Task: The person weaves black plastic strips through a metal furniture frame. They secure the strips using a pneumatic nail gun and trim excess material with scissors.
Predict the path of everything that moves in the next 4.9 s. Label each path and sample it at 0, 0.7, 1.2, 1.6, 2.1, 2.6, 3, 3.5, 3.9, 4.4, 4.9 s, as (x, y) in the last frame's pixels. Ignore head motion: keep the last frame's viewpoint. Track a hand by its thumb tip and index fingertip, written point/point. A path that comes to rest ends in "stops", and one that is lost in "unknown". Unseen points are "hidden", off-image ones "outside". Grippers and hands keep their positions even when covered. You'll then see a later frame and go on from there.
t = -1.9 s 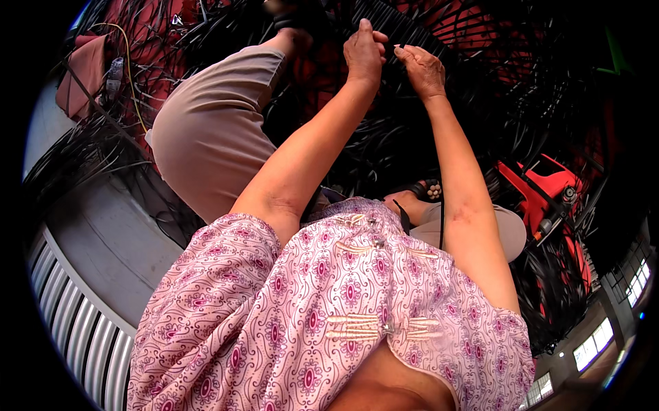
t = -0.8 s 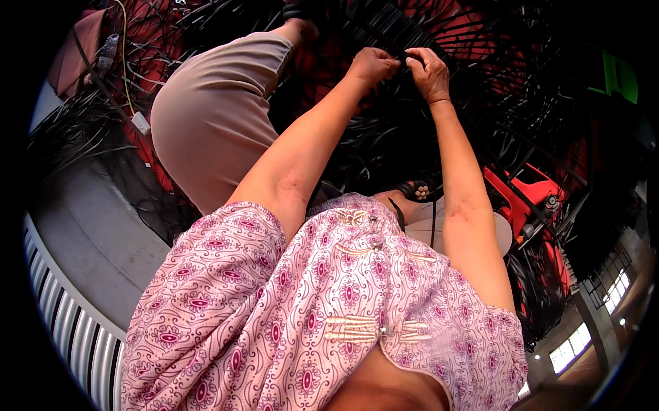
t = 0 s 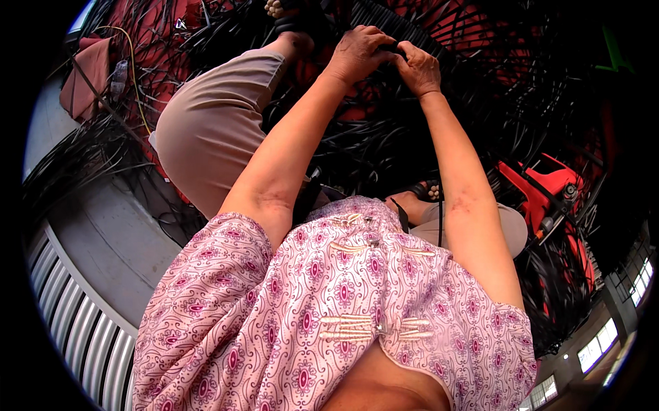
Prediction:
black metal furniture frame with woven strips: (432, 43) (452, 64) (453, 84) (460, 86) (457, 85) (455, 88) (451, 78) (458, 85) (460, 81) (464, 84) (468, 83)
gray pneumatic nail gun: (562, 201) (562, 201) (562, 201) (562, 201) (562, 201) (562, 201) (562, 201) (562, 199) (571, 201) (574, 196) (434, 125)
long black plastic strip: (394, 48) (423, 50) (439, 70) (431, 72) (421, 77) (428, 79) (417, 65) (418, 57) (423, 62) (427, 62) (431, 62)
left hand: (390, 50)/(390, 40) (420, 42)/(413, 36) (433, 66)/(423, 58) (426, 70)/(418, 63) (422, 80)/(413, 73) (424, 77)/(414, 69) (415, 62)/(409, 59) (414, 56)/(404, 50) (423, 66)/(415, 55) (425, 67)/(418, 56) (430, 66)/(423, 54)
right hand: (389, 53)/(398, 47) (439, 72)/(447, 63) (450, 90)/(453, 75) (437, 82)/(436, 73) (429, 80)/(431, 81) (432, 81)/(433, 80) (480, 110)/(470, 92) (548, 203)/(556, 210) (559, 208)/(571, 208) (537, 202)/(543, 203) (436, 146)/(455, 130)

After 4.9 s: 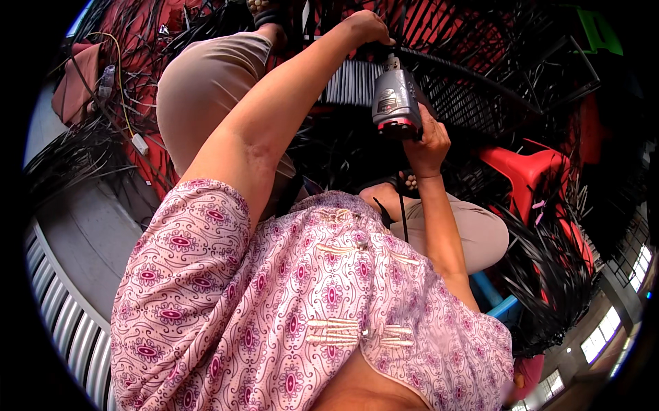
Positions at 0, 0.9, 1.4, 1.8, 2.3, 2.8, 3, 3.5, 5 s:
black metal furniture frame with woven strips: (432, 62) (436, 63) (437, 60) (432, 60) (432, 60) (432, 63) (435, 64) (418, 64) (472, 50)
gray pneumatic nail gun: (396, 101) (408, 99) (424, 101) (413, 96) (404, 94) (401, 94) (401, 94) (461, 99) (550, 193)
left hand: (392, 48)/(385, 38) (389, 45)/(386, 37) (388, 39)/(382, 33) (389, 42)/(382, 38) (393, 45)/(387, 36) (393, 45)/(386, 36) (394, 42)/(386, 35) (390, 41)/(382, 31) (379, 43)/(364, 44)
right hand: (401, 121)/(419, 103) (405, 119)/(421, 106) (411, 121)/(419, 124) (397, 118)/(407, 120) (399, 118)/(411, 105) (396, 114)/(412, 99) (396, 113)/(413, 100) (438, 118)/(451, 113) (532, 215)/(532, 219)

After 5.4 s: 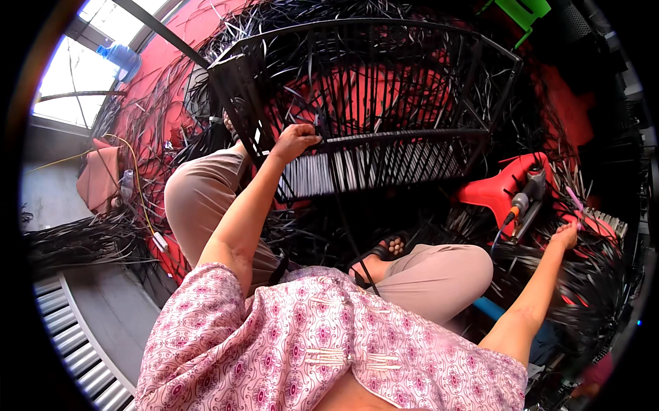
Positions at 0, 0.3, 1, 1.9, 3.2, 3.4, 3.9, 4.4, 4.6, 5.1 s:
black metal furniture frame with woven strips: (366, 113) (364, 114) (346, 124) (346, 124) (346, 124) (351, 134) (363, 127) (364, 135) (370, 135) (326, 231)
pink-handled scissors: (576, 206) (531, 197) (438, 277) (342, 143) (362, 123) (490, 133) (542, 214) hidden hidden hidden
long black plastic strip: (320, 134) (317, 132) (314, 108) (316, 106) (319, 104) (318, 105) (315, 108) (310, 111) (307, 111) (303, 173)
left hand: (315, 140)/(307, 143) (314, 137)/(306, 139) (306, 104)/(318, 119) (307, 100)/(320, 116) (309, 104)/(316, 107) (324, 132)/(321, 128) (330, 168)/(324, 163) (333, 199)/(327, 192) (333, 204)/(325, 195) (291, 198)/(275, 180)
right hand: (572, 214)/(567, 220) (537, 220)/(541, 216) (426, 297)/(437, 283) (350, 154)/(350, 132) (365, 136)/(370, 106) (462, 134)/(497, 122) (550, 186)/(568, 192) (302, 116)/(315, 104) (306, 112)/(306, 113) (312, 160)/(314, 172)

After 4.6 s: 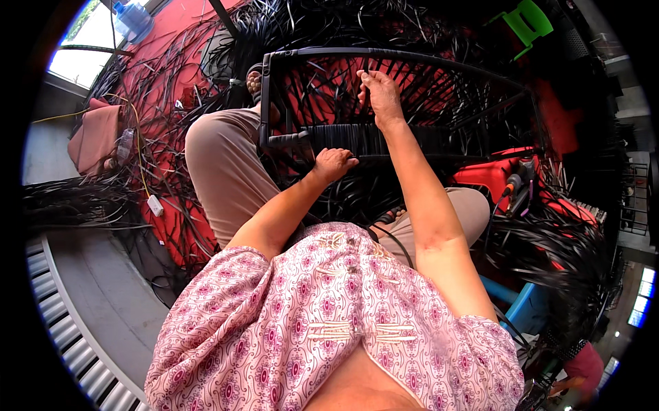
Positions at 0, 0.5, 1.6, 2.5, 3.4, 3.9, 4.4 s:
black metal furniture frame with woven strips: (402, 108) (395, 152) (408, 175) (384, 170) (396, 175) (390, 178) (390, 175)
long black plastic strip: (364, 72) (378, 106) (401, 121) (367, 103) (380, 145) (221, 282) (357, 109)
left hand: (358, 165)/(350, 157) (372, 120)/(364, 101) (385, 106)/(374, 106) (362, 94)/(357, 99) (388, 158)/(388, 171) outside/(207, 400) (105, 41)/outside
right hand: (365, 72)/(362, 74) (379, 102)/(377, 113) outside (370, 126)/(374, 107) (379, 130)/(374, 112) (372, 125)/(374, 111) (372, 116)/(379, 115)

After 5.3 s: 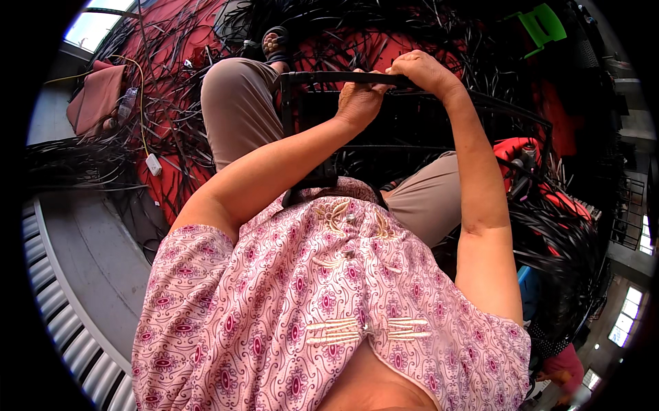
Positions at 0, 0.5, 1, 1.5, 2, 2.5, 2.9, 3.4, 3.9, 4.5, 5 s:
black metal furniture frame with woven strips: (407, 123) (410, 128) (402, 126) (411, 130) (408, 134) (431, 97) (433, 117) (412, 127) (429, 128) (421, 123) (442, 133)
long black plastic strip: (379, 82) (394, 102) (436, 171) (363, 96) (409, 105) (396, 40) (361, 81) (448, 156) (404, 224) (406, 221) (480, 279)
left hand: (386, 87)/(387, 78) (397, 111)/(396, 124) (418, 262)/(406, 228) (360, 37)/(376, 41) (395, 95)/(383, 83) (416, 53)/(406, 41) (376, 82)/(380, 70) (373, 107)/(376, 93) (371, 96)/(378, 86) (364, 91)/(369, 82) (364, 92)/(366, 81)
right hand: (393, 72)/(392, 73) (403, 94)/(397, 75) (392, 90)/(395, 76) (394, 89)/(398, 82) (403, 81)/(406, 77) (423, 34)/(426, 37) (386, 77)/(392, 74) (492, 263)/(475, 233) (415, 280)/(416, 277) (468, 288)/(467, 291) (482, 276)/(478, 275)

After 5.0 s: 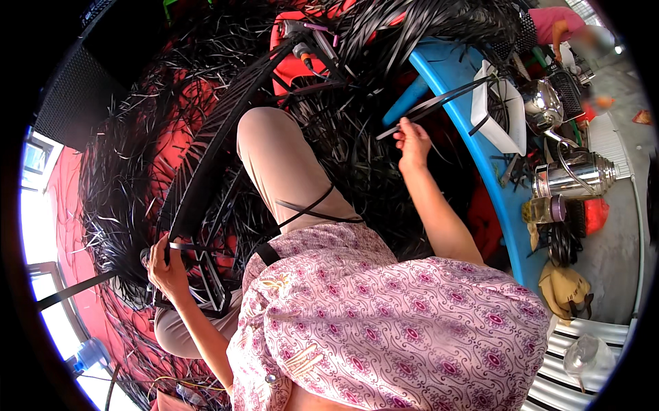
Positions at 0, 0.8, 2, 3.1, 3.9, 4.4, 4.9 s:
black metal furniture frame with woven strips: (221, 159) (206, 147) (199, 143) (167, 230) (172, 220) (207, 159) (210, 153)
gray pneumatic nail gun: (304, 41) (304, 41) (304, 41) (304, 41) (304, 41) (304, 41) (291, 30)
long black plastic strip: (407, 123) (61, 261) (79, 275) (163, 228) (169, 229) (243, 247) (224, 247)
right hand: (403, 120)/(402, 124) (56, 239)/(57, 249) (87, 261)/(88, 259) (150, 222)/(155, 220) (159, 227)/(163, 225) (288, 24)/(295, 14) (297, 43)/(303, 45)

